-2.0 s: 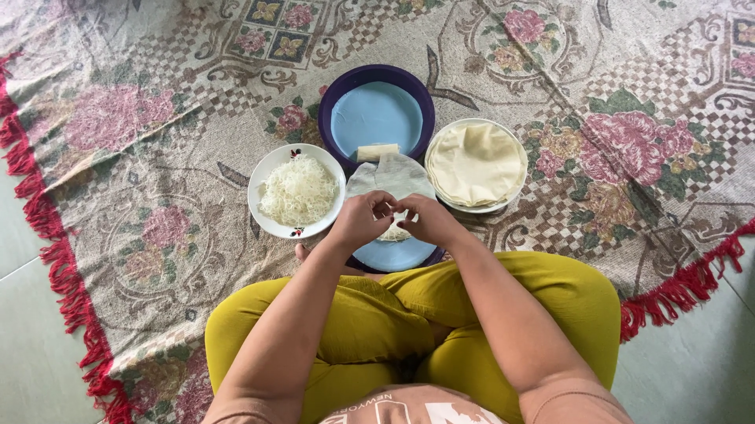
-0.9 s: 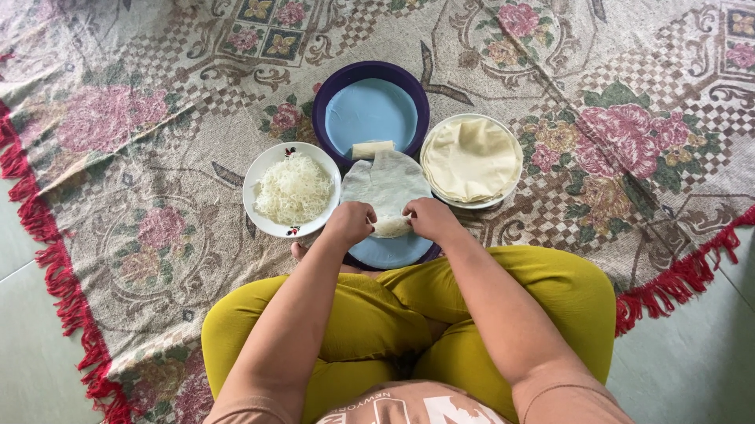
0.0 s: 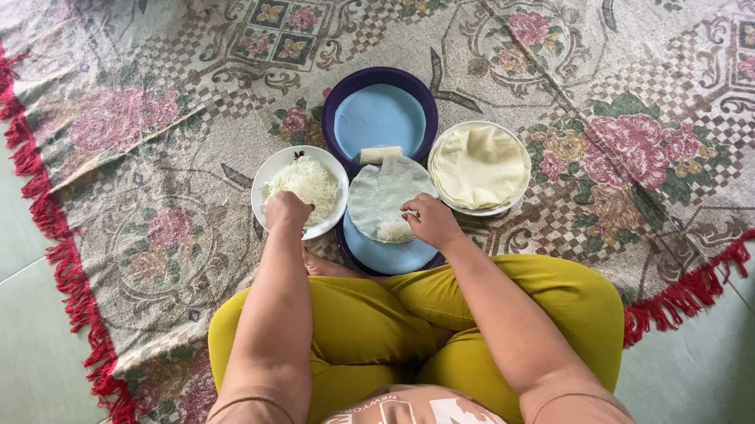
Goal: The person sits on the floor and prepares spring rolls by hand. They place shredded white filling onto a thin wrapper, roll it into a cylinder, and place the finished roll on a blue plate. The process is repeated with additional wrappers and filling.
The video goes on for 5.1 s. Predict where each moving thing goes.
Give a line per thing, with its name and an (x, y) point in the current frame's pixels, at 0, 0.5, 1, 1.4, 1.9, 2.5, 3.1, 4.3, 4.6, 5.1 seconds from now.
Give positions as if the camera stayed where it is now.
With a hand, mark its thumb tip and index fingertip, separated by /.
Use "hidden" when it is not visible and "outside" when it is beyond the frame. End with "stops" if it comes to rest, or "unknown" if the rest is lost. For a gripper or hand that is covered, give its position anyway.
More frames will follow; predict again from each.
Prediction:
left hand: (309, 213)/(299, 211) (306, 204)/(302, 208) (296, 185)/(297, 184) (371, 203)/(376, 203) (383, 225)/(380, 225) (392, 235)/(392, 233) (391, 236)/(388, 217) (374, 221)/(373, 204) (317, 195)/(311, 184) (308, 203)/(304, 203)
right hand: (405, 216)/(402, 212) (404, 215)/(400, 211) (403, 215)/(401, 212) (397, 220)/(388, 203) (407, 224)/(398, 216) (405, 232)/(404, 223) (397, 236)/(399, 223) (395, 219)/(394, 207) stops

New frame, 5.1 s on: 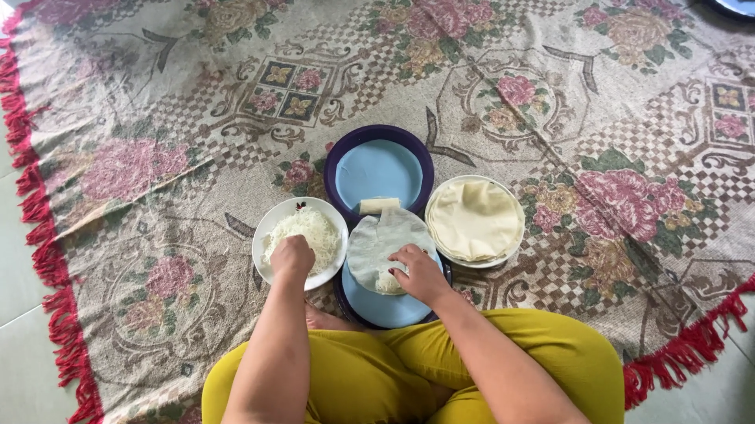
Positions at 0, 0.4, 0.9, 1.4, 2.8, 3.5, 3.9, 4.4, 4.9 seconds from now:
thin round spring roll wrapper: (387, 247) (386, 247) (386, 248) (385, 243) (387, 264) (390, 248) stops
left hand: (308, 253)/(304, 253) (304, 233)/(302, 231) (317, 225)/(314, 224) (337, 237)/(337, 240) (363, 263)/(368, 259) (392, 279)/(394, 278) (381, 281)/(379, 280) (368, 283)/(370, 268) (374, 285)/(380, 275)
right hand: (391, 272)/(389, 263) (392, 269)/(390, 259) (394, 267)/(392, 257) (365, 274)/(369, 247) (389, 253)/(382, 246) (406, 270)/(400, 265) (411, 278)/(409, 278) (405, 284)/(401, 267) (393, 289)/(391, 276)

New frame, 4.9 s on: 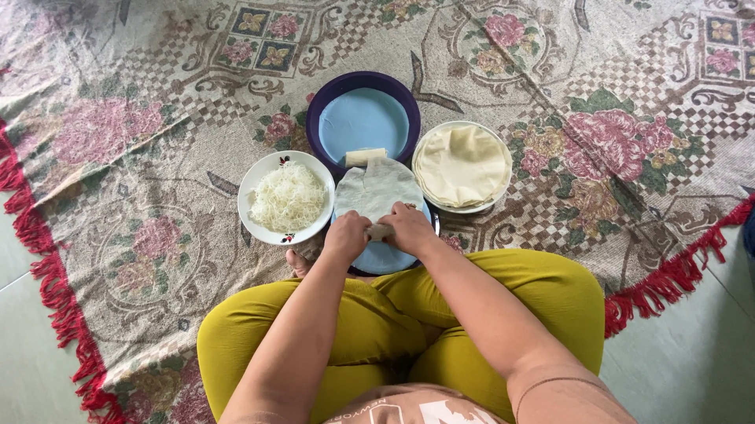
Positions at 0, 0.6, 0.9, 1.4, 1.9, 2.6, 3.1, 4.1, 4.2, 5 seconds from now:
left hand: (364, 235)/(369, 225) (364, 237)/(367, 219) (364, 234)/(367, 224) (358, 228)/(364, 219) (356, 221)/(361, 214) (363, 235)/(369, 215) (340, 225)/(333, 220) (346, 225)/(334, 225) (347, 226)/(336, 226) (345, 237)/(330, 229)
right hand: (383, 238)/(380, 225) (396, 227)/(390, 214) (402, 226)/(394, 223) (387, 228)/(382, 225) (407, 216)/(396, 213) (397, 226)/(385, 216) (406, 213)/(397, 205) (387, 242)/(366, 236) (387, 241)/(366, 234) (388, 256)/(370, 232)

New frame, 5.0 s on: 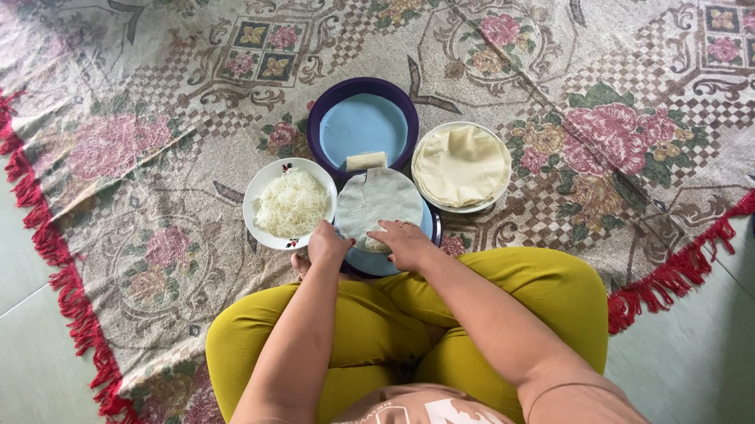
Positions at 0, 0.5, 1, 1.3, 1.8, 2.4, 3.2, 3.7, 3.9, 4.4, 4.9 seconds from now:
thin round spring roll wrapper: (377, 207) (378, 212) (379, 211) (379, 211) (383, 209) (391, 206) (384, 221) (381, 221) (381, 220) (390, 220) (393, 215)
left hand: (348, 241)/(333, 234) (342, 241)/(332, 243) (344, 233)/(338, 235) (342, 230)/(339, 232) (357, 232)/(347, 223) (381, 234)/(376, 225) (381, 239)/(381, 231) (377, 236)/(383, 233) (376, 237)/(382, 233) (377, 241)/(373, 212) (377, 239)/(375, 216)
right hand: (391, 258)/(372, 236) (388, 259)/(373, 234) (390, 259)/(373, 244) (392, 258)/(373, 244) (384, 247)/(376, 244) (384, 218)/(383, 207) (362, 196)/(369, 196) (363, 186)/(363, 178) (364, 186)/(365, 178) (384, 195)/(388, 191) (424, 229)/(434, 230)

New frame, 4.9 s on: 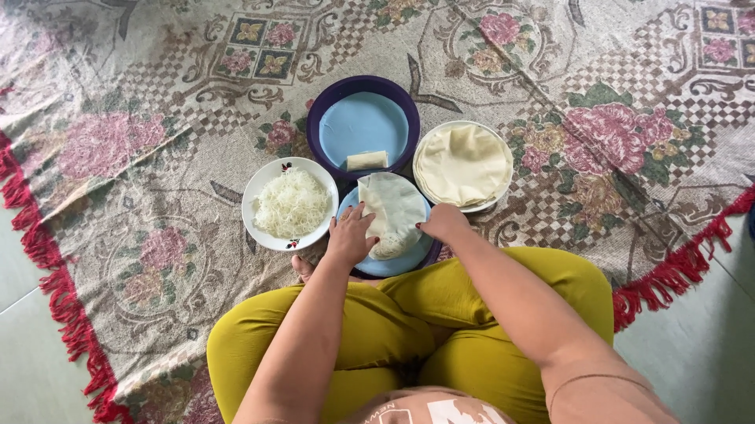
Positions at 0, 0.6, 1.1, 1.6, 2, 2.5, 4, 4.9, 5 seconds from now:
left hand: (377, 240)/(374, 216) (378, 239)/(373, 219) (376, 238)/(370, 220) (380, 239)/(373, 221) (380, 238)/(374, 223) (381, 238)/(377, 225) (381, 241)/(383, 230) (381, 239)/(383, 235) (382, 241)/(384, 239)
right hand: (423, 229)/(433, 230) (409, 225)/(421, 214) (414, 217)/(428, 201) (409, 217)/(417, 215) (390, 230)/(404, 213) (387, 230)/(391, 217) (405, 216)/(386, 202) (402, 243)/(398, 238) (404, 256)/(401, 245)

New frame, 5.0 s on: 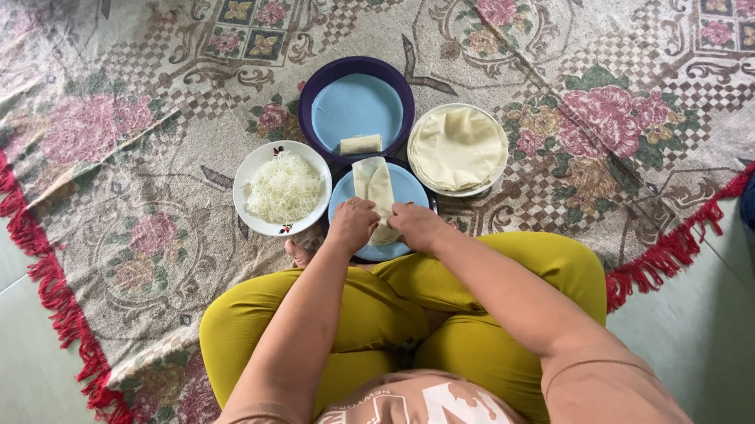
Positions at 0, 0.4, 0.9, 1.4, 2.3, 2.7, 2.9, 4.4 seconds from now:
left hand: (377, 224)/(379, 222) (369, 220)/(377, 223) (367, 241)/(377, 224) (365, 239)/(376, 223) (369, 232)/(366, 230) (370, 230)/(367, 228) (372, 230)/(372, 228) (369, 219)/(367, 214)
right hand: (400, 239)/(396, 228) (379, 233)/(379, 231) (386, 230)/(387, 228) (386, 238)/(391, 232) (394, 254)/(384, 231) (389, 228)/(386, 228) (389, 227)/(387, 229) (383, 213)/(378, 210)

